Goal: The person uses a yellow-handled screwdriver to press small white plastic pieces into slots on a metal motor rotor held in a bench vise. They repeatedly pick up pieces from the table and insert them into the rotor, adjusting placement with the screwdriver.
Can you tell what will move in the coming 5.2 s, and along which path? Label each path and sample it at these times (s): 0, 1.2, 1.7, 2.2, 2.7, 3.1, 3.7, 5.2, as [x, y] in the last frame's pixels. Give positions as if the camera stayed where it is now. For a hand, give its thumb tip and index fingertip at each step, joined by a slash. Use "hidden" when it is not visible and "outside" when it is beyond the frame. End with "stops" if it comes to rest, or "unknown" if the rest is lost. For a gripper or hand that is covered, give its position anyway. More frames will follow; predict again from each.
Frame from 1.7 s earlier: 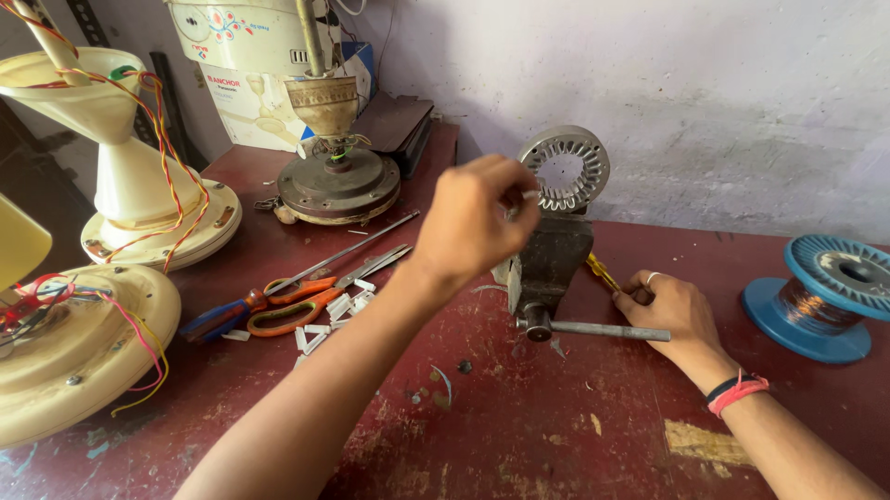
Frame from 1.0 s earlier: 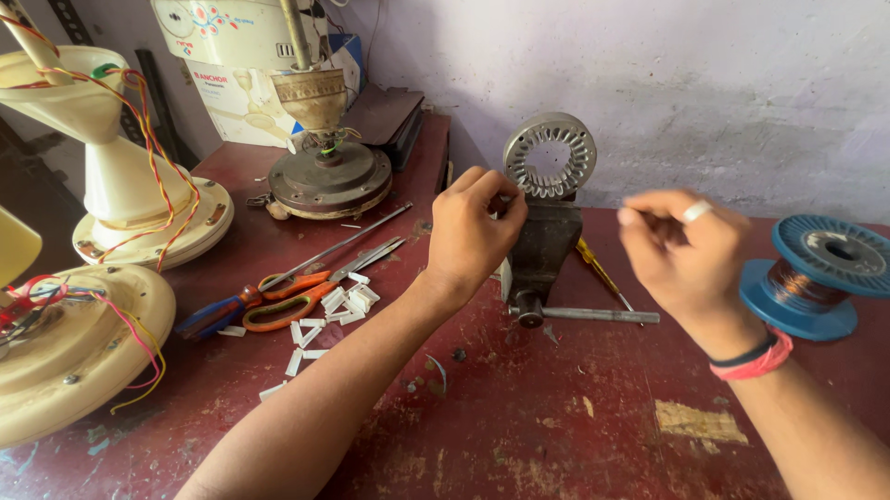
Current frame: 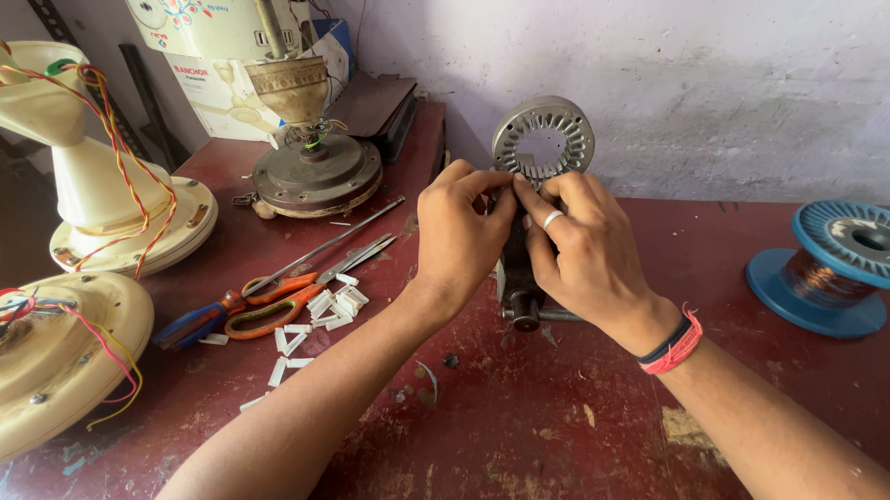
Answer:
small white plastic piece: hidden hidden hidden hidden [504, 185] [510, 173] [514, 176] [519, 175]
left hand: [509, 189]/[510, 177] [507, 183]/[491, 174] [506, 180]/[486, 175] [509, 182]/[495, 172] [495, 187]/[498, 168] [506, 187]/[495, 165] [507, 183]/[464, 122] [517, 175]/[506, 140]
right hand: [532, 221]/[518, 181] [525, 226]/[515, 171] [524, 225]/[521, 174] [529, 227]/[526, 171] [520, 227]/[519, 175] [518, 230]/[523, 166] [518, 230]/[539, 164] [519, 231]/[541, 171]

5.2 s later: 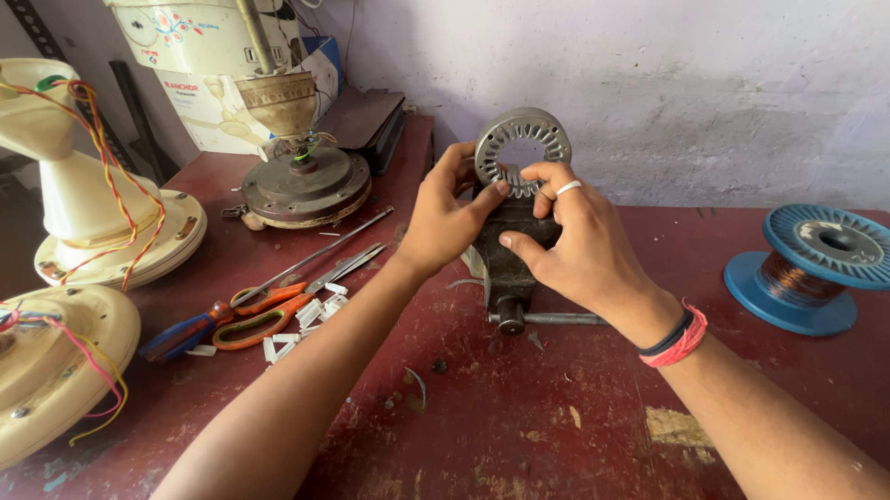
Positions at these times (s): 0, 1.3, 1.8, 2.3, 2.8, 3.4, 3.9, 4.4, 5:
small white plastic piece: hidden hidden hidden hidden hidden [470, 191] [505, 207] [508, 204] [505, 219]
left hand: [505, 187]/[494, 153] [336, 288]/[333, 272] [331, 289]/[330, 271] [334, 282]/[328, 265] [335, 286]/[337, 280] [469, 197]/[467, 185] [500, 211]/[495, 201] [502, 210]/[499, 210] [500, 215]/[491, 212]
right hand: [508, 241]/[527, 183] [535, 193]/[554, 148] [542, 198]/[557, 148] [562, 195]/[564, 150] [560, 196]/[562, 153] [557, 191]/[572, 149] [523, 228]/[523, 206] [522, 228]/[512, 208] [519, 230]/[506, 215]

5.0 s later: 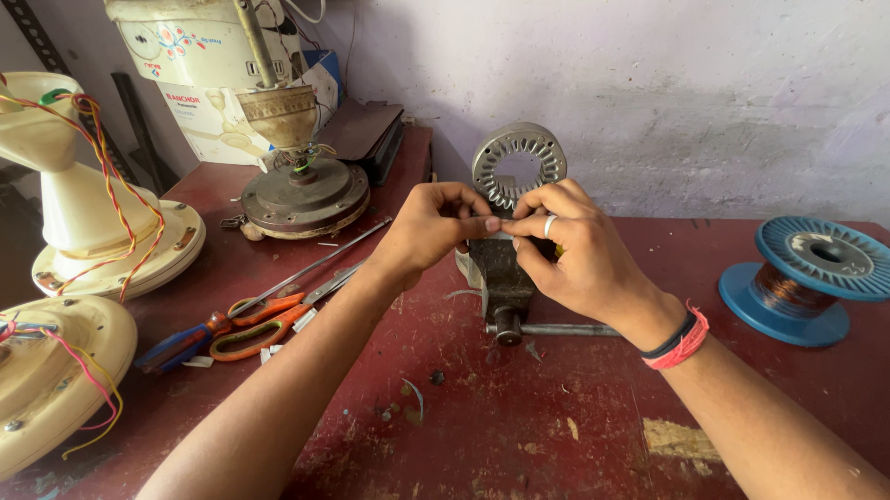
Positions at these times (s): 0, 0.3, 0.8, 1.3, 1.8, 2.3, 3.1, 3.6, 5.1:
yellow-handled screwdriver: [559, 251] [559, 251] [559, 251] [571, 268] [597, 222] [697, 70] [596, 100] [562, 127] [596, 171]
left hand: [498, 226]/[489, 224] [502, 221]/[479, 223] [490, 234]/[499, 225] [489, 235]/[498, 228] [497, 238]/[508, 230] [505, 237]/[513, 229] [496, 244]/[504, 228] [501, 252]/[502, 237] [521, 240]/[518, 230]
right hand: [517, 242]/[504, 227] [516, 241]/[509, 224] [544, 224]/[536, 208] [586, 291]/[588, 276] [597, 243]/[598, 250] [637, 130]/[666, 87] [550, 172]/[569, 137] [531, 195]/[546, 164] [545, 218]/[562, 206]

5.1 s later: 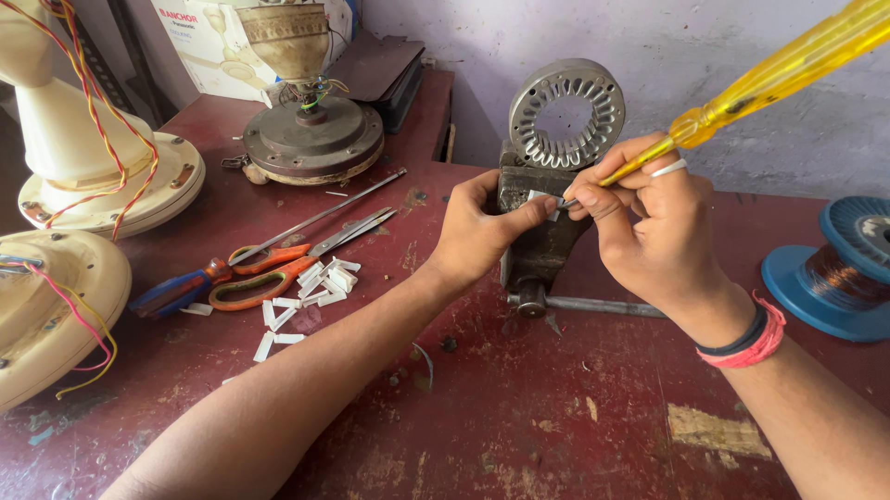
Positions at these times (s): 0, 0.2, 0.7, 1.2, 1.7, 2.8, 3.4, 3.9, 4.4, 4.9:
yellow-handled screwdriver: [709, 118] [701, 121] [689, 134] [701, 115] [709, 109] [659, 122] [711, 104] [705, 102] [731, 104] [717, 103]
right hand: [583, 182]/[603, 169] [581, 187]/[602, 175] [577, 189]/[593, 183] [577, 190]/[597, 178] [581, 181]/[603, 170] [565, 197]/[581, 189] [587, 181]/[605, 169] [583, 176]/[602, 169] [594, 174]/[615, 164] [588, 173]/[611, 164]

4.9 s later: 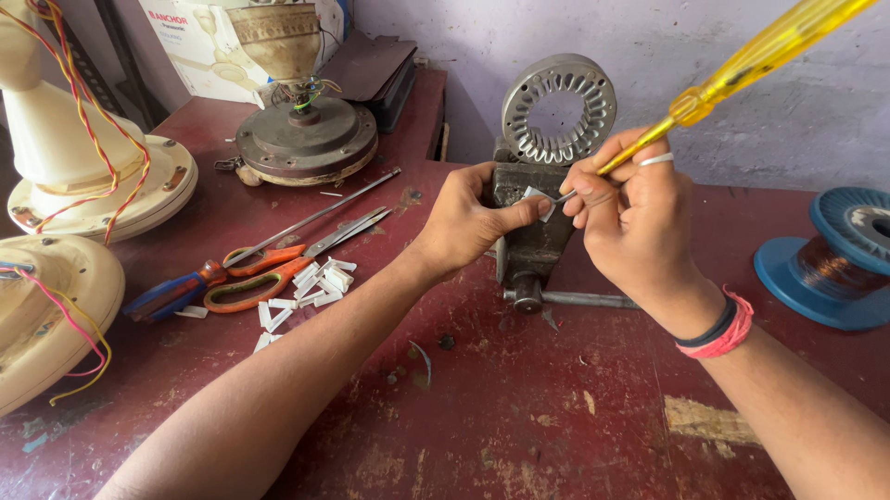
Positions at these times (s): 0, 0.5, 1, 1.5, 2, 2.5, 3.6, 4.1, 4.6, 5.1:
yellow-handled screwdriver: [704, 97] [666, 79] [656, 77] [673, 71] [710, 71] [708, 79] [669, 113] [681, 128] [691, 101] [658, 128]
left hand: [545, 206]/[537, 191] [542, 216]/[486, 201] [546, 208]/[488, 213] [553, 201]/[525, 204] [529, 204]/[522, 201] [541, 211]/[489, 142] [541, 204]/[513, 177] [541, 203]/[511, 179] [540, 200]/[514, 177] [540, 199]/[507, 171]
right hand: [579, 167]/[602, 159] [567, 170]/[580, 162] [568, 172]/[580, 166] [582, 164]/[590, 155] [583, 160]/[591, 149] [583, 162]/[591, 150] [569, 180]/[576, 176] [572, 177]/[578, 172] [577, 173]/[586, 164] [567, 182]/[573, 183]

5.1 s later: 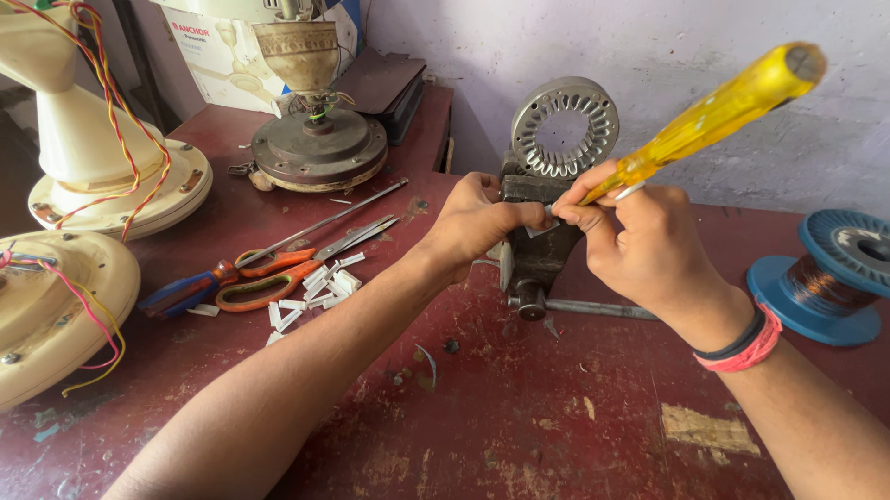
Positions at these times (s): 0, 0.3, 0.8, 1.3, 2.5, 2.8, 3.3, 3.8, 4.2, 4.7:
yellow-handled screwdriver: [656, 153] [623, 155] [676, 127] [606, 156] [682, 129] [680, 132] [664, 137] [674, 131] [676, 134] [760, 129]
left hand: [542, 216]/[510, 188] [539, 216]/[504, 187] [545, 218]/[510, 189] [536, 215]/[506, 186] [543, 221]/[508, 192] [546, 222]/[515, 193] [545, 223]/[521, 196] [548, 222]/[513, 195] [548, 220]/[516, 196] [555, 234]/[500, 200]
right hand: [569, 201]/[575, 202] [565, 216]/[571, 211] [577, 193]/[584, 187] [562, 217]/[566, 215] [573, 185]/[583, 184] [574, 189]/[585, 186] [578, 189]/[583, 189] [574, 178]/[582, 177] [575, 186]/[585, 184] [645, 175]/[650, 167]

